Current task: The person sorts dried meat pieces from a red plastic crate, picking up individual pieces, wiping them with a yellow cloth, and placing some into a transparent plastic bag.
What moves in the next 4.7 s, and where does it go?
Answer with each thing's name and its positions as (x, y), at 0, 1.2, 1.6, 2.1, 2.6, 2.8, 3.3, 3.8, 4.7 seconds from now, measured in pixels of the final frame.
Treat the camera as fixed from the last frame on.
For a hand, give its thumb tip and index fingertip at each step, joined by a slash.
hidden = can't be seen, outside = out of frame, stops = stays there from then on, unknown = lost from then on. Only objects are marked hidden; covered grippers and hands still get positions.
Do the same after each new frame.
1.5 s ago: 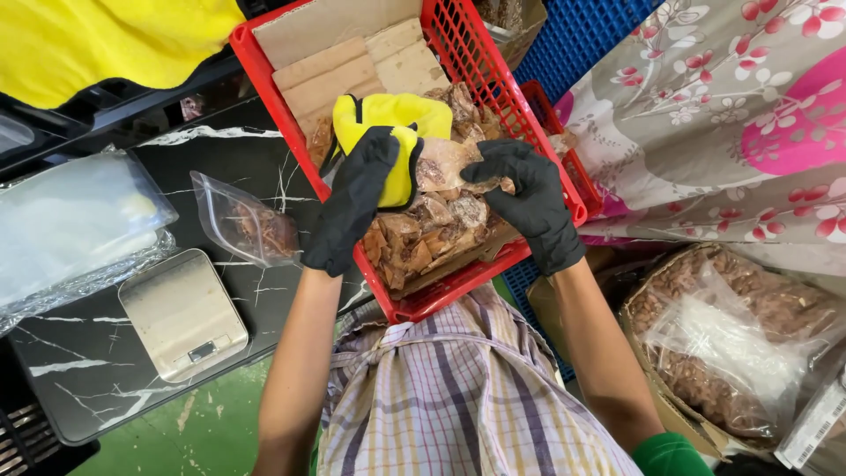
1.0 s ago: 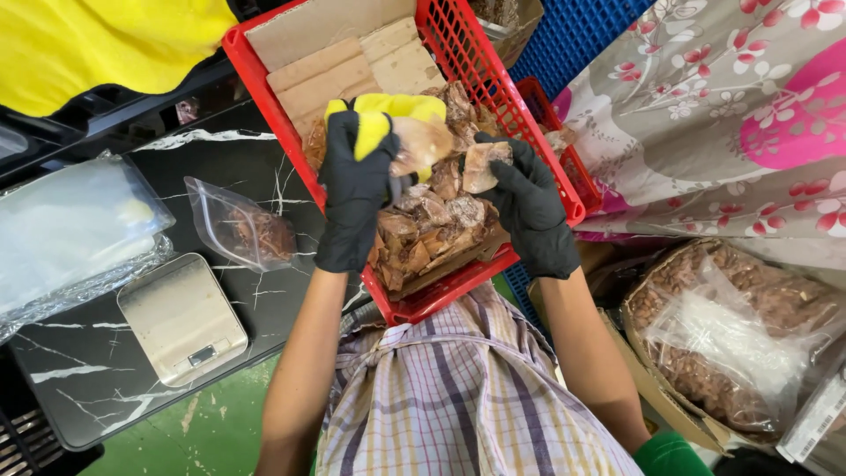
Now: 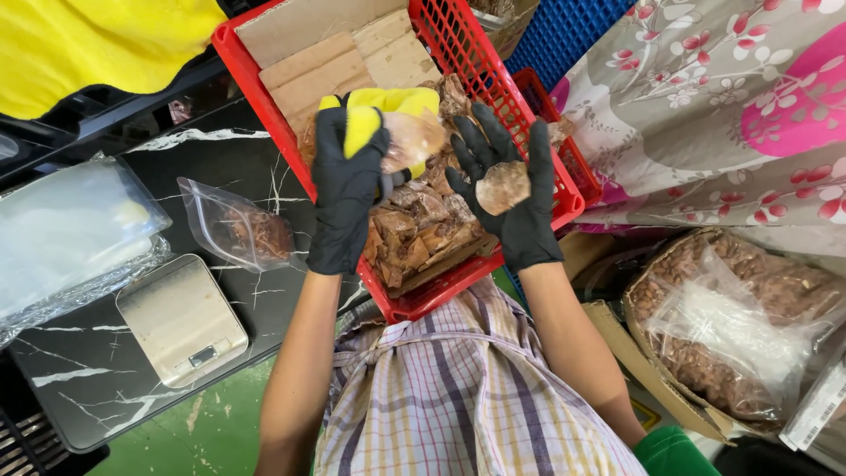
yellow and grey cloth: (383, 122) (298, 95) (321, 112) (366, 137) (363, 126) (362, 131) stops
clump of tan dried meat pieces: hidden (463, 136) (464, 142) (465, 150) (449, 154) (442, 158) (449, 163) stops
left hand: (392, 126)/(354, 105) (234, 55)/(207, 38) (283, 85)/(264, 74) (359, 102)/(342, 93) (406, 150)/(386, 152) (384, 133)/(372, 133) (424, 169)/(418, 157) (397, 177)/(378, 158) (438, 189)/(409, 146)
right hand: (542, 135)/(480, 112) (632, 97)/(637, 88) (462, 139)/(440, 118) (486, 145)/(490, 121) (480, 138)/(478, 118) (484, 142)/(485, 127) (454, 153)/(465, 127) (485, 160)/(504, 133) (497, 154)/(497, 132)

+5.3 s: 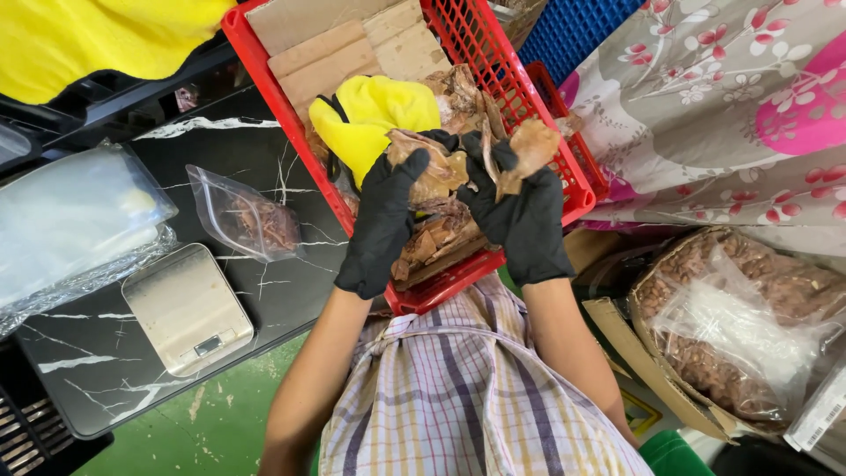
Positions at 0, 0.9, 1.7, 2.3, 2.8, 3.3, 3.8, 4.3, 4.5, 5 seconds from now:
golden brown dried meat piece: hidden hidden hidden hidden (517, 166) (554, 184) (496, 236) (491, 239) stops
rounded orange-brown dried meat piece: hidden hidden hidden hidden hidden (439, 197) (452, 185) (469, 169) (469, 164) (448, 188)
left hand: (444, 128)/(403, 124) (437, 157)/(448, 136) (361, 73)/(333, 40) (431, 220)/(429, 213) (435, 253)/(440, 239) (436, 197)/(441, 193) (440, 172)/(446, 172) (463, 174)/(459, 160) (456, 164)/(451, 156) (429, 160)/(432, 162)
right hand: (503, 153)/(500, 137) (469, 157)/(483, 146) (618, 123)/(612, 122) (435, 232)/(436, 221) (516, 162)/(503, 174) (556, 165)/(519, 195) (472, 174)/(470, 174) (466, 168)/(474, 168) (462, 171)/(470, 169) (471, 189)/(463, 176)

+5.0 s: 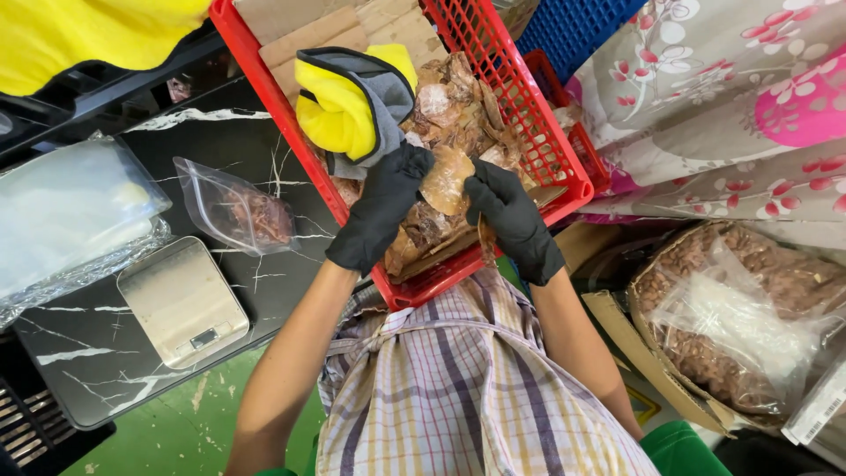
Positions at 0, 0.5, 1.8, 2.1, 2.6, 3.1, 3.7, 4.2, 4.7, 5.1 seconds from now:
yellow and grey cloth: (354, 106) (354, 106) (354, 106) (354, 106) (354, 106) (354, 106) (359, 102) (388, 105) (388, 104) (399, 117)
golden brown dried meat piece: (485, 235) (481, 201) (505, 186) (481, 184) (466, 174) (455, 155) (480, 149) (469, 128) (480, 110) (486, 113)
rounded orange-brown dried meat piece: (447, 181) (465, 178) (431, 173) (365, 168) (382, 175) (437, 196) (478, 152) hidden hidden hidden
left hand: (428, 153)/(430, 155) (463, 174)/(460, 165) (417, 166)/(418, 164) (382, 149)/(412, 155) (398, 160)/(443, 151) (433, 200)/(442, 212) (392, 152)/(371, 132) (456, 129)/(448, 112) (465, 105)/(453, 133) (460, 101)/(453, 133)
right hand: (470, 182)/(462, 170) (493, 152)/(472, 173) (479, 171)/(479, 157) (491, 175)/(492, 155) (462, 160)/(471, 154) (460, 158)/(467, 141) (485, 137)/(487, 144) (469, 136)/(470, 137) (468, 120)/(472, 119) (464, 111)/(469, 109)

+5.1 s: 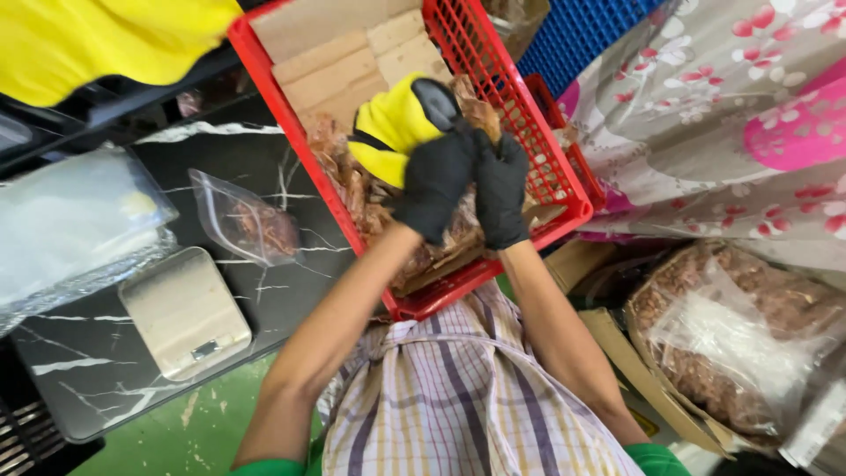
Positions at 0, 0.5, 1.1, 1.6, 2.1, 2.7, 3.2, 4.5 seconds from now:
yellow and grey cloth: (400, 123) (400, 111) (409, 130) (395, 120) (396, 117) (405, 119) (353, 86) (359, 103)
golden brown dried meat piece: (484, 122) (486, 137) (488, 141) (480, 127) (486, 117) (506, 151) hidden hidden
rounded orange-brown dried meat piece: hidden (483, 141) (485, 145) hidden hidden (503, 154) hidden hidden
left hand: (458, 109)/(451, 140) (451, 112)/(441, 121) (416, 81)/(430, 90) (454, 103)/(443, 95) (468, 108)/(454, 111) (393, 58)/(372, 50) (337, 57)/(306, 38) (440, 175)/(434, 173)
right hand: (462, 119)/(467, 117) (488, 123)/(493, 122) (499, 132)/(503, 121) (459, 126)/(462, 128) (473, 117)/(475, 115) (513, 133)/(517, 127) (544, 116)/(557, 91) (463, 178)/(461, 162)

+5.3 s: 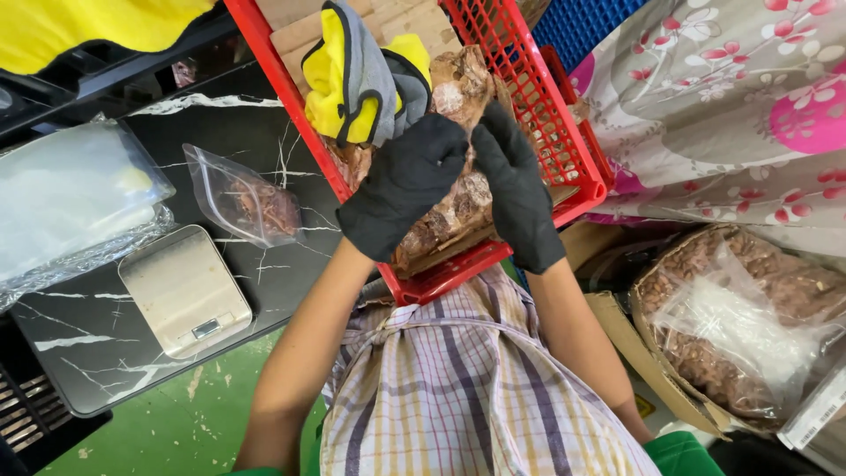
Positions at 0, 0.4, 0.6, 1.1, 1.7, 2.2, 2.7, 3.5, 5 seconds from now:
oval tan dried meat piece: (493, 144) (524, 145) (525, 150) (517, 171) (526, 175) (510, 196) (532, 186) (533, 174) (543, 176)
narrow tan dried meat piece: hidden hidden hidden (461, 149) (557, 152) (536, 163) (566, 160) hidden hidden
left hand: (466, 131)/(462, 137) (444, 167)/(450, 165) (452, 186)/(465, 178) (464, 142)/(460, 148) (422, 199)/(432, 190) (414, 196)/(428, 173) (415, 116)/(414, 110) (469, 127)/(469, 127) (545, 197)/(549, 165)
right hand: (474, 131)/(487, 106) (558, 118)/(523, 111) (589, 119)/(522, 113) (531, 134)/(496, 132) (534, 140)/(520, 137) (503, 155)/(499, 158) (546, 149)/(530, 142) (573, 143)/(541, 129) (560, 125)/(535, 118)

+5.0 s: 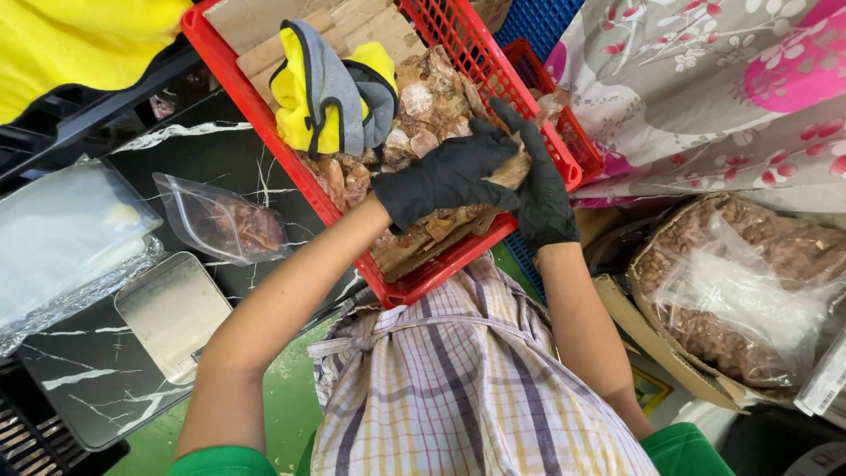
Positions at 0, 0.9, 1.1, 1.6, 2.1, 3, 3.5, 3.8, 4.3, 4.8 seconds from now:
yellow and grey cloth: (332, 93) (332, 93) (332, 93) (332, 93) (332, 93) (332, 93) (351, 98) (374, 101) (360, 100) (359, 104)
oval tan dried meat piece: (510, 167) (510, 162) (510, 163) (510, 167) hidden hidden (491, 168) hidden hidden hidden
large whitish dried meat piece: hidden (444, 138) (446, 137) (466, 129) (484, 94) (497, 119) (490, 122) (457, 103) (458, 90) (452, 95)
left hand: (518, 187)/(518, 156) (407, 127)/(418, 128) (416, 120)/(425, 125) (439, 126)/(442, 126) (464, 160)/(416, 178) (468, 164)/(424, 166) (369, 105)/(344, 103) (438, 67)/(436, 77) (430, 47)/(429, 79) (437, 35)/(429, 75)
right hand: (517, 114)/(496, 110) (520, 122)/(513, 113) (519, 128)/(510, 120) (518, 127)/(509, 115) (531, 139)/(517, 127) (541, 137)/(528, 120) (505, 122)/(505, 107) (454, 94)/(446, 93) (459, 96)/(470, 91) (431, 81)/(454, 90)

